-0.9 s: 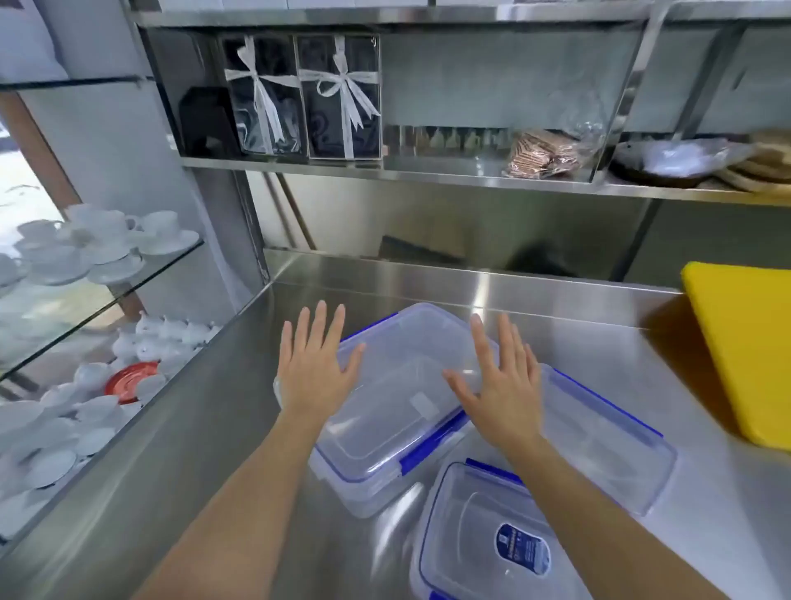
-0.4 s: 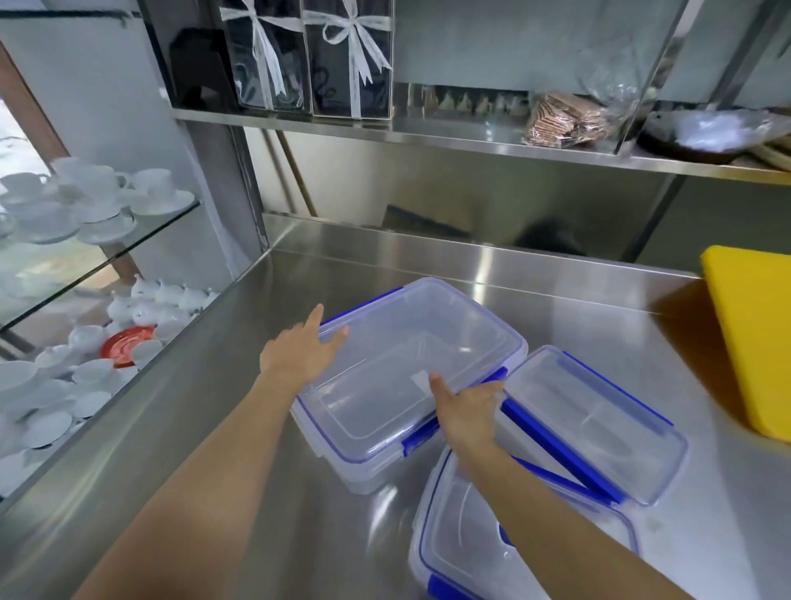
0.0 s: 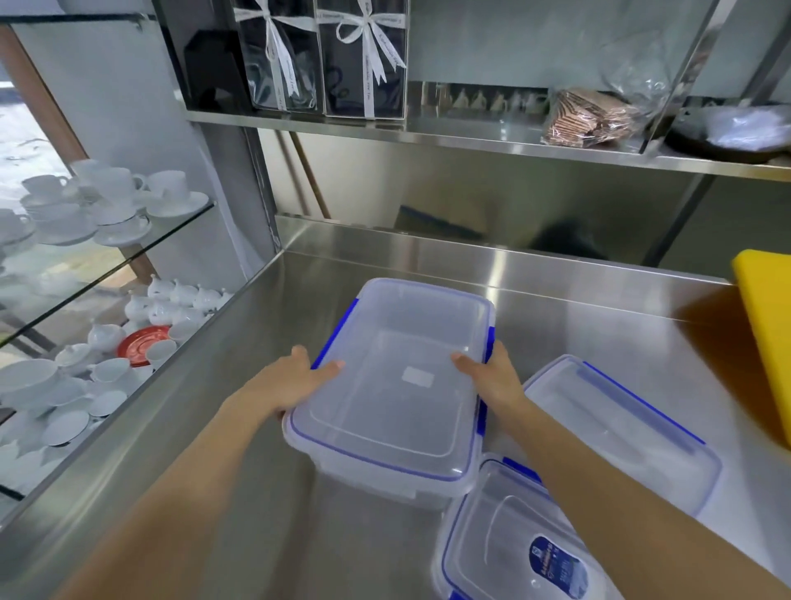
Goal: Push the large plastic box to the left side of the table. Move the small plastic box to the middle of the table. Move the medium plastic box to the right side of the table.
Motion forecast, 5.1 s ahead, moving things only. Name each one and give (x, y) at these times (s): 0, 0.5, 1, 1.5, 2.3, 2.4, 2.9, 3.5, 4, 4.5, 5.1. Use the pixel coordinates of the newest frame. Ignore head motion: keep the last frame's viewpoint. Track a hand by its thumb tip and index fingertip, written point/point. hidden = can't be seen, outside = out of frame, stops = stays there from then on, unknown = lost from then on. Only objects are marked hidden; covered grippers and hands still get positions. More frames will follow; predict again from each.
large clear plastic box with blue clips: (398, 381) (395, 375) (378, 307) (431, 300) (364, 289) stops
small clear plastic box with blue clips: (620, 433) (620, 433) (620, 433) (620, 433) (620, 433) (600, 444) (568, 408) (509, 318) (503, 297) stops
medium clear plastic box with blue label: (550, 559) (550, 559) (550, 559) (550, 559) (550, 559) (550, 559) (550, 559) (550, 559) (550, 559) (550, 559) (529, 536)
left hand: (340, 363)/(307, 372) (329, 375)/(315, 379) (322, 295)/(313, 306) (379, 278)/(368, 289) (571, 408)/(534, 428) (582, 425)/(555, 441) (575, 388)/(541, 365) (512, 338)/(471, 313) (505, 315)/(471, 287) (531, 431)/(500, 405) (510, 464)/(477, 432)
right hand: (448, 355)/(466, 345) (425, 367)/(465, 347) (405, 295)/(439, 293) (465, 290)/(498, 293) (587, 365)/(621, 338) (596, 389)/(627, 371) (588, 376)/(618, 387) (529, 331)/(541, 314) (518, 299)/(539, 291) (536, 414)/(538, 389) (560, 491)/(563, 465)

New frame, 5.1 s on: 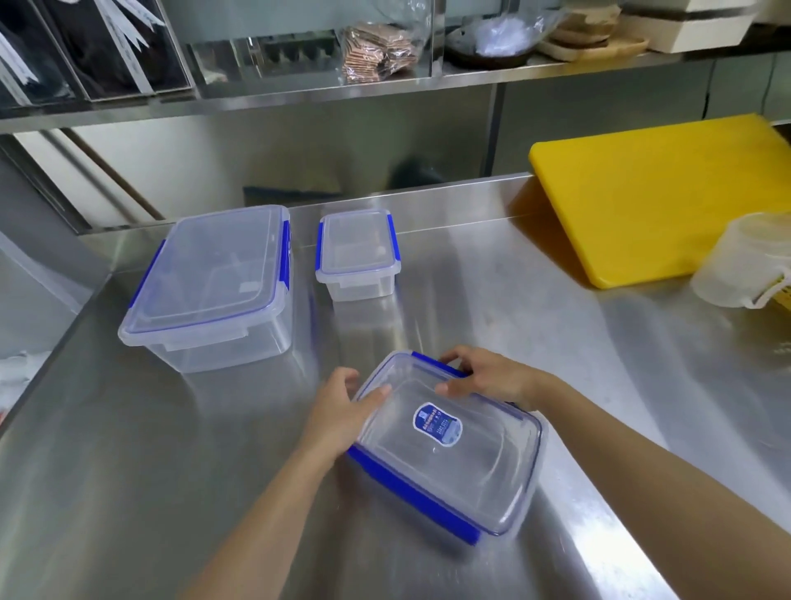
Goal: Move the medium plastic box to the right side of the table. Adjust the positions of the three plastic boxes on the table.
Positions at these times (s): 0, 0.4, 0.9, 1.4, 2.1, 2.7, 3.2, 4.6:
small clear plastic box with blue clips: (357, 247) (357, 247) (357, 247) (357, 247) (357, 247) (357, 247) (363, 240) (377, 232)
medium clear plastic box with blue label: (445, 439) (436, 362) (459, 304) (447, 247) (485, 240) (513, 226) stops
left hand: (389, 386)/(359, 373) (421, 399)/(387, 391) (450, 340)/(426, 317) (457, 264)/(425, 255) (487, 237)/(460, 227) (436, 211)/(411, 199) (352, 244)/(332, 240) (215, 264)/(190, 251)
right hand: (432, 389)/(435, 367) (455, 353)/(474, 332) (469, 348)/(486, 293) (463, 268)/(469, 228) (506, 260)/(513, 220) (502, 194)/(521, 161) (369, 248)/(389, 228) (240, 275)/(270, 247)

